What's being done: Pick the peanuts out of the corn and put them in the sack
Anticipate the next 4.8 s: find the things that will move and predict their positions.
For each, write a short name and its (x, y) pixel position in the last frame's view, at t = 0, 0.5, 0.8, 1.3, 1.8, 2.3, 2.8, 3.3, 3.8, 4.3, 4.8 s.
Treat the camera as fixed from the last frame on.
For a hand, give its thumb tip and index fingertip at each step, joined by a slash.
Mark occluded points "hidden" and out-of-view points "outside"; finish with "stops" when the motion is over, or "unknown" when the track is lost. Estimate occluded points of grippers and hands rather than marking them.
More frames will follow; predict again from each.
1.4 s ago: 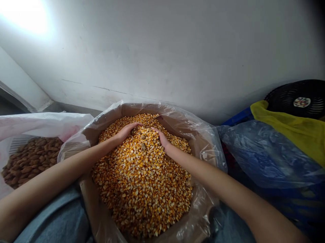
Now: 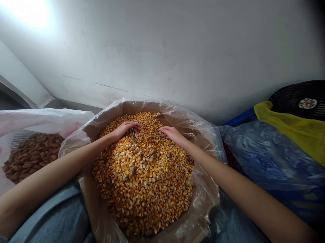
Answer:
handful of peanuts: hidden hidden hidden hidden (167, 132) (167, 131) (167, 131) (167, 130) (169, 128) stops
left hand: (138, 122)/(143, 128) (140, 123)/(143, 122) (140, 130)/(141, 128) (138, 131)/(137, 128) (127, 114)/(130, 116) (134, 123)/(133, 124) (131, 120)/(129, 122) (130, 119)/(128, 124) (140, 129)/(138, 128) (127, 111)/(130, 115) (138, 138)/(133, 138)
right hand: (161, 129)/(157, 130) (160, 140)/(158, 138) (164, 132)/(163, 130) (162, 140)/(162, 139) (167, 126)/(164, 129) (156, 136)/(156, 136) (153, 136)/(155, 138) (163, 123)/(164, 127) (156, 130)/(158, 130) (172, 119)/(169, 124) (158, 136)/(160, 137)

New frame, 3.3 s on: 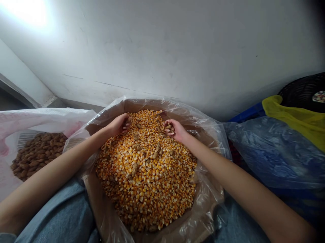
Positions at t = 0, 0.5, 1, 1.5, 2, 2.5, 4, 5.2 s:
handful of peanuts: (125, 124) (126, 120) (127, 116) (128, 120) (128, 123) (129, 127) (128, 129) (127, 125)
left hand: (132, 117)/(130, 123) (142, 127)/(139, 127) (129, 109)/(131, 113) (140, 136)/(135, 136) (142, 132)/(139, 135) (137, 117)/(134, 126) (138, 123)/(138, 129) (134, 118)/(136, 125)
right hand: (166, 121)/(166, 125) (159, 127)/(160, 128) (174, 116)/(172, 122) (161, 134)/(162, 135) (161, 131)/(162, 132) (173, 120)/(169, 121) (166, 134)/(166, 133) (175, 117)/(171, 119)

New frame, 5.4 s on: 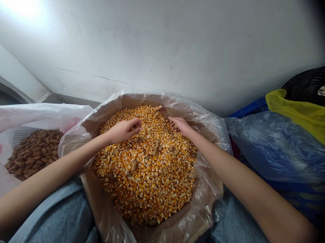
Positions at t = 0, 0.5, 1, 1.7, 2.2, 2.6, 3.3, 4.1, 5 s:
handful of peanuts: (134, 127) (139, 135) (135, 127) (68, 135) hidden hidden hidden hidden hidden
handful of peanuts: hidden hidden hidden hidden hidden hidden (164, 133) (172, 129) (171, 129)
left hand: (142, 129)/(140, 130) (145, 137)/(144, 136) (143, 130)/(142, 130) (79, 130)/(86, 126) outside (101, 151)/(109, 142) (146, 141)/(143, 140) (147, 136)/(146, 136) (148, 152)/(149, 151)
right hand: (170, 118)/(170, 123) (166, 132)/(167, 131) (164, 130)/(167, 131) (155, 112)/(156, 115) unknown

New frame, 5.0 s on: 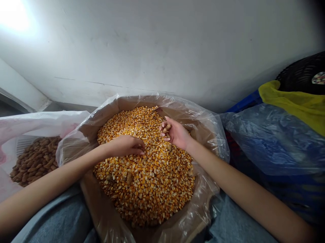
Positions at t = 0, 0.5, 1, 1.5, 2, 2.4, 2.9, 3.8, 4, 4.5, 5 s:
handful of peanuts: (166, 128) (162, 134) (164, 133) (166, 132) (169, 131) hidden hidden (180, 133) (178, 136) (169, 134) (162, 132)
handful of peanuts: hidden (134, 135) (138, 146) (142, 155) (130, 134) hidden hidden (124, 135) (126, 139) hidden hidden
left hand: (144, 152)/(145, 151) (139, 131)/(138, 134) (145, 137)/(140, 144) (147, 159)/(144, 160) (136, 133)/(143, 132) (142, 139)/(138, 145) (131, 152)/(124, 152) (133, 125)/(132, 132) (137, 132)/(139, 134) (132, 134)/(130, 131) (134, 183)/(125, 180)
right hand: (165, 121)/(163, 128) (158, 135)/(158, 137) (157, 135)/(157, 138) (154, 145)/(153, 144) (164, 124)/(166, 128) (167, 143)/(174, 144) (168, 150)/(174, 152) (176, 130)/(172, 130) (168, 126)/(171, 136) (142, 141)/(140, 137) (152, 127)/(156, 128)

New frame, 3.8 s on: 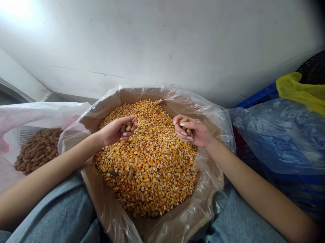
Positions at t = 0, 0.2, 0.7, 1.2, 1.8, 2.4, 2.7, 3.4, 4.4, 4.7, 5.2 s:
handful of peanuts: (186, 127) (183, 131) (174, 128) (167, 126) (168, 121) (168, 123) (166, 125) (169, 124) (165, 126) (165, 129) hidden
handful of peanuts: (126, 128) (128, 132) hidden hidden hidden hidden hidden hidden (102, 131) (94, 129) (91, 131)
left hand: (136, 118)/(135, 125) (140, 125)/(142, 128) (135, 127)/(133, 124) (136, 177)/(127, 173) (136, 183)/(132, 183) (140, 157)/(130, 163) (114, 175)/(112, 174) (111, 177)/(108, 177) (107, 125)/(115, 124) (104, 119)/(104, 127) (107, 138)/(102, 141)
right hand: (183, 124)/(178, 124) (174, 119)/(175, 131) (145, 135)/(142, 131) (156, 121)/(159, 121) (163, 113)/(166, 119) (162, 114)/(161, 118) (157, 115)/(160, 122) (159, 114)/(161, 122) (158, 118)/(160, 126) (155, 118)/(162, 127) (138, 121)/(141, 122)

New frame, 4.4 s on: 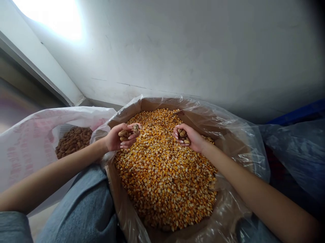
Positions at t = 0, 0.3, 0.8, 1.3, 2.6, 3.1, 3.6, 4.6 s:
handful of peanuts: (127, 134) (120, 131) (117, 133) (114, 135) (93, 133) hidden hidden hidden
left hand: (132, 129)/(138, 129) (128, 124)/(128, 130) (127, 141)/(122, 143) (122, 128)/(120, 136) (98, 132)/(101, 129) (44, 125)/(49, 118) (104, 134)/(109, 128) (157, 122)/(159, 120)
right hand: (177, 127)/(178, 135) (173, 127)/(180, 137) (156, 128)/(158, 129) unknown

